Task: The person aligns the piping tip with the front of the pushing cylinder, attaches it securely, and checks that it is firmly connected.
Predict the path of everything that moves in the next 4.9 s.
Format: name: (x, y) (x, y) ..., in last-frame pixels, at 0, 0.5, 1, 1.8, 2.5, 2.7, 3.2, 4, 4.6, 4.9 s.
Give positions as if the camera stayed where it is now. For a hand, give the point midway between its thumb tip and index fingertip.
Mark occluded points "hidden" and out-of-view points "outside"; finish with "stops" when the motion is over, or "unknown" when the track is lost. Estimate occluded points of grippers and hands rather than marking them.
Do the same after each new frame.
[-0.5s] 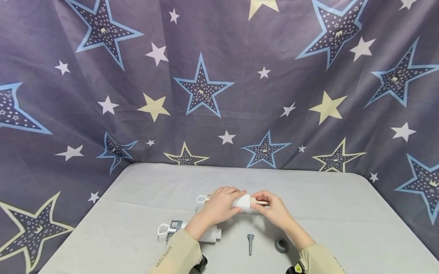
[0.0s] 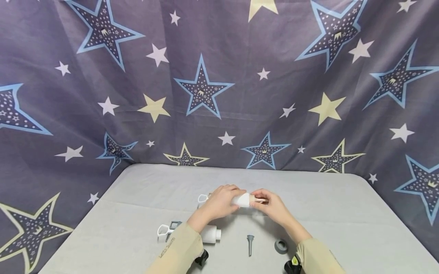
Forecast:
left hand: (238, 198) (237, 195) (237, 192) (235, 194) (238, 193) (239, 193) (240, 198) (247, 214) (251, 226) (251, 231)
right hand: (246, 198) (244, 195) (244, 193) (243, 195) (248, 194) (251, 194) (257, 195) (263, 208) (267, 219) (268, 226)

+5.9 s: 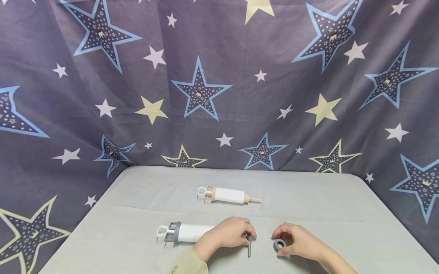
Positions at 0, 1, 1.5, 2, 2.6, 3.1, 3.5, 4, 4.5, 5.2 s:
long gray piping tip: (249, 246) (248, 246) (247, 245) (247, 240) (249, 232) (248, 223) (246, 215) (249, 211) (253, 210) (256, 210)
gray screw collar: (279, 246) (279, 246) (279, 245) (278, 241) (274, 231) (270, 221) (265, 216) (262, 213) (259, 212) (256, 210)
left hand: (248, 240) (245, 239) (244, 238) (243, 231) (242, 224) (240, 216) (239, 211) (240, 209) (243, 209) (245, 209)
right hand: (270, 244) (270, 246) (269, 243) (269, 239) (266, 228) (262, 219) (260, 214) (257, 211) (253, 211) (250, 208)

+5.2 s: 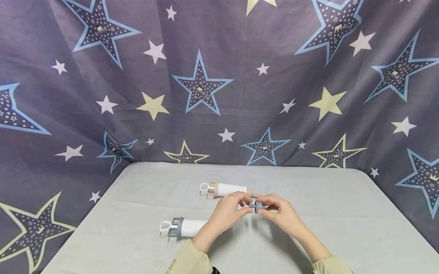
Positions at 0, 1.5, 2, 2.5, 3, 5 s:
long gray piping tip: (259, 206) (262, 204) (262, 205) (261, 208) (260, 212) (256, 219)
gray screw collar: (258, 206) (257, 203) (257, 205) (256, 208) (255, 211) (250, 218)
left hand: (248, 205) (251, 203) (250, 204) (244, 206) (233, 208) (208, 231)
right hand: (252, 204) (252, 202) (252, 203) (251, 205) (250, 208) (245, 216)

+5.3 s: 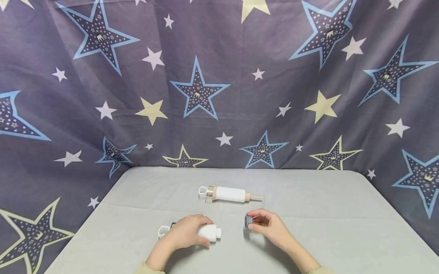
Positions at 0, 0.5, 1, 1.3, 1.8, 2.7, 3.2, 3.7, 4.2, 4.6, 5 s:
white and gray piping syringe: (192, 231) (195, 228) (202, 222) (204, 220) (209, 219) (214, 219) stops
left hand: (207, 234) (212, 229) (217, 220) (219, 218) (223, 217) (230, 218) stops

